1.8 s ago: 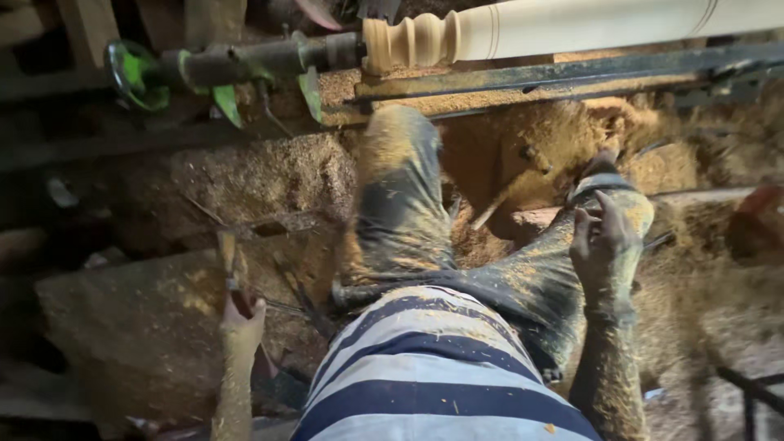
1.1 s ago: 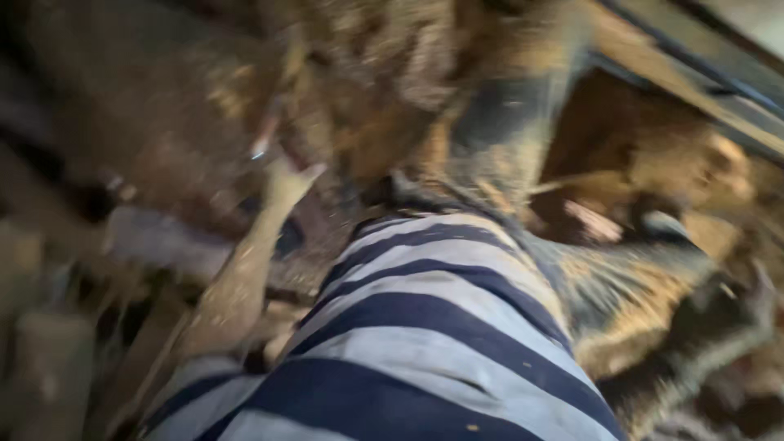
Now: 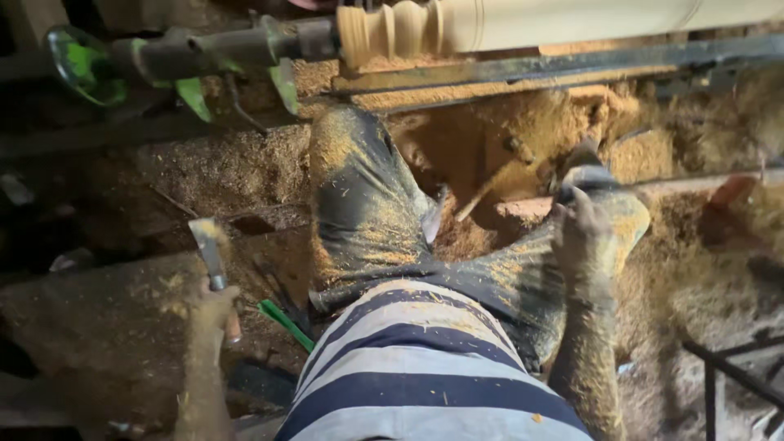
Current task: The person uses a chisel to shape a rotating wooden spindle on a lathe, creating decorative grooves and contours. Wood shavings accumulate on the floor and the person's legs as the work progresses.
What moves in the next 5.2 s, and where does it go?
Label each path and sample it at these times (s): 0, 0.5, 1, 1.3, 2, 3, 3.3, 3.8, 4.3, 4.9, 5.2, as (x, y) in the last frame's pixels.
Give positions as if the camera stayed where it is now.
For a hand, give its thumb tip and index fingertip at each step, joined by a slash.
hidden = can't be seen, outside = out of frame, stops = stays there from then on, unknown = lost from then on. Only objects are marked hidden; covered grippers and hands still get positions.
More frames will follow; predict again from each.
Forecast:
flat chisel with orange-brown wooden handle: (217, 279) (421, 126) (424, 115) (424, 118) (424, 111) (429, 115) stops
left hand: (236, 290)/(223, 283) (427, 125)/(429, 135) (421, 97)/(424, 104) (422, 95)/(422, 104) (427, 94)/(431, 105) (436, 96)/(437, 111) (436, 96)/(436, 109) (440, 97)/(437, 116) (441, 96)/(436, 120) (441, 100)/(436, 116) (437, 102)/(432, 118)
right hand: (560, 204)/(573, 185) (427, 178)/(445, 130) (442, 146)/(443, 119) (438, 145)/(440, 115) (427, 149)/(437, 121) (423, 145)/(439, 119) (420, 151)/(437, 126) (417, 144)/(437, 117) (411, 146)/(438, 119) (429, 150)/(447, 122) (430, 152)/(446, 119)

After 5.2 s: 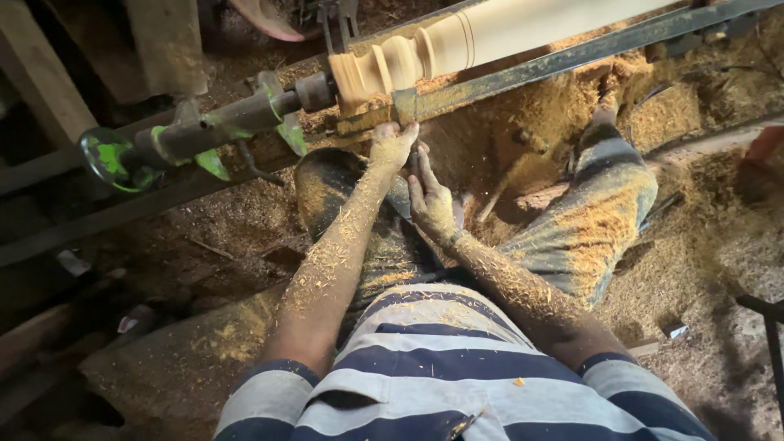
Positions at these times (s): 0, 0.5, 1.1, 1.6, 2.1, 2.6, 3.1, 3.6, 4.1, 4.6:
flat chisel with orange-brown wooden handle: (412, 143) (405, 145) (401, 143) (399, 143) (400, 140) (402, 136) (418, 131) (421, 126) stops
left hand: (416, 124)/(415, 140) (407, 124)/(408, 136) (402, 123)/(396, 131) (399, 121)/(393, 128) (399, 118)/(402, 125) (403, 115)/(402, 129) (422, 108)/(419, 120) (429, 104)/(419, 116) (438, 102)/(424, 113) (437, 107)/(429, 115)
right hand: (413, 180)/(423, 146) (413, 181)/(419, 146) (414, 177)/(415, 144) (418, 175)/(416, 143) (418, 172)/(415, 138) (422, 168)/(416, 135) (424, 167)/(424, 134) (420, 168)/(423, 134) stops

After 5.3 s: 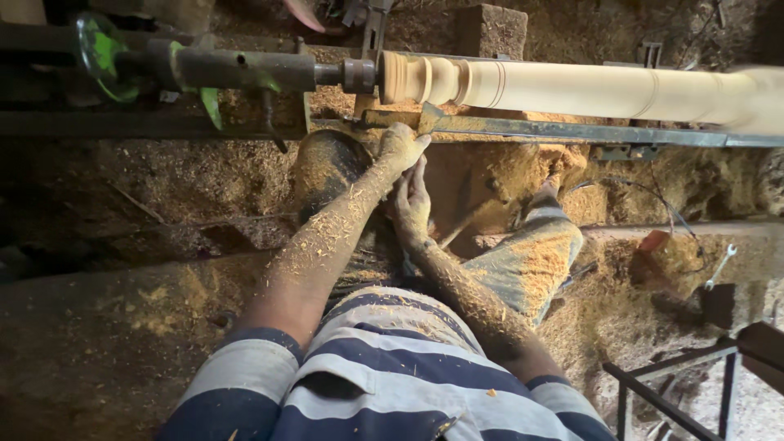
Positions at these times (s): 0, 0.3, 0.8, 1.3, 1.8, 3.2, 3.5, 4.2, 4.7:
narrow pointed chisel: hidden (582, 274) (582, 274) (582, 274) (582, 274) (582, 274) (570, 275) (549, 275) (467, 181)
left hand: (430, 138)/(415, 141) (416, 133)/(405, 143) (407, 135)/(399, 143) (404, 132)/(394, 144) (401, 132)/(398, 143) (417, 135)/(409, 149) (287, 170)/(282, 158) (231, 309)/(225, 325) (334, 167)/(317, 182)
right hand: (402, 176)/(417, 154) (406, 181)/(421, 151) (403, 181)/(416, 154) (405, 184)/(414, 155) (408, 178)/(415, 149) (428, 193)/(432, 167) (576, 268)/(576, 260) (538, 267)/(532, 271) (449, 203)/(457, 187)

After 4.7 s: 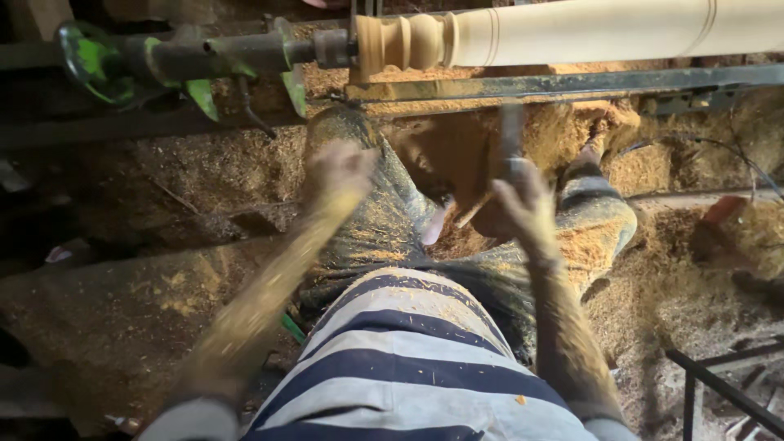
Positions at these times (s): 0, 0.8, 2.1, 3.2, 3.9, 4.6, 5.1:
narrow pointed chisel: (513, 159) (423, 112) (418, 105) (428, 110) stops
left hand: (368, 158)/(353, 176) (419, 95)/(428, 115) (419, 87)/(427, 107) (426, 94)/(434, 112) stops
right hand: (495, 183)/(503, 164) (419, 145)/(432, 106) (414, 133)/(425, 94) (423, 143)/(434, 108) (428, 141)/(439, 106) stops

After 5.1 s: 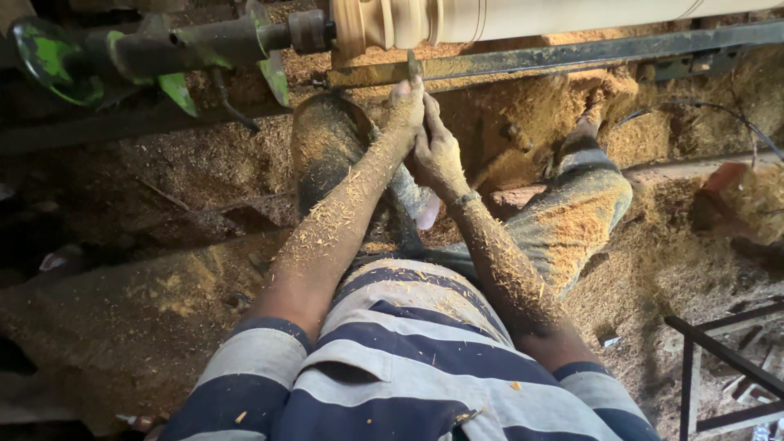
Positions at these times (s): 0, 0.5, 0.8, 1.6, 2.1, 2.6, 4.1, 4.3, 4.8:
narrow pointed chisel: (416, 100) (415, 98) (414, 101) (406, 117) (137, 326) (268, 319) hidden hidden hidden
wide flared chisel with dark handle: hidden hidden hidden hidden hidden hidden (383, 161) (406, 136) (404, 116)
left hand: (416, 75)/(423, 93) (418, 74)/(422, 91) (415, 76)/(421, 94) (406, 66)/(417, 85) (153, 310)/(144, 323) (266, 306)/(256, 310) (391, 136)/(391, 159) (414, 116)/(415, 131) (412, 101)/(413, 102)
right hand: (420, 129)/(427, 90) (419, 126)/(424, 94) (418, 127)/(425, 92) (424, 141)/(429, 101) (534, 186)/(519, 175) (523, 188)/(518, 173) (380, 196)/(378, 167) (398, 165)/(409, 136) (380, 140)/(401, 111)

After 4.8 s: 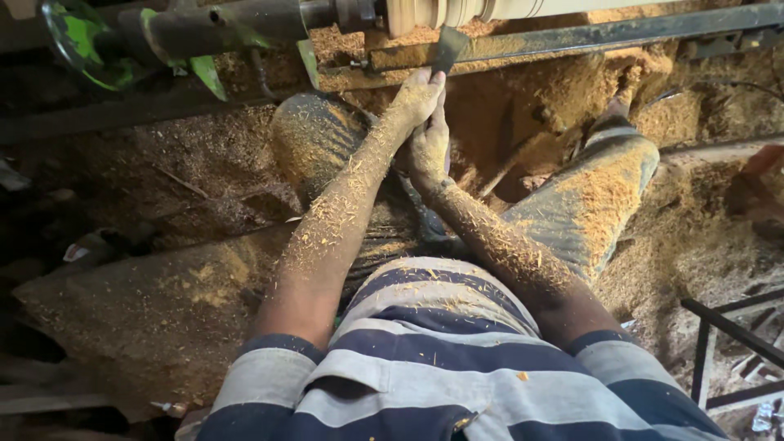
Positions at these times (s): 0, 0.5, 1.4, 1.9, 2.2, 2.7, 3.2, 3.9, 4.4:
wide flared chisel with dark handle: (434, 88) (429, 88) (431, 91) (427, 97) (427, 94) (425, 92) (430, 86) (436, 106) (451, 88)
left hand: (439, 73)/(439, 75) (437, 74)/(435, 89) (435, 79)/(431, 88) (425, 80)/(427, 98) (418, 81)/(419, 99) (420, 71)/(415, 90) (426, 71)/(423, 92) (440, 94)/(435, 102) (449, 74)/(447, 85)
right hand: (414, 111)/(436, 80) (413, 101)/(419, 80) (415, 122)/(434, 91) (435, 114)/(436, 83) (436, 106)/(438, 70) (437, 106)/(435, 75) (442, 101)/(437, 69) (436, 120)/(447, 93) (435, 101)/(458, 73)

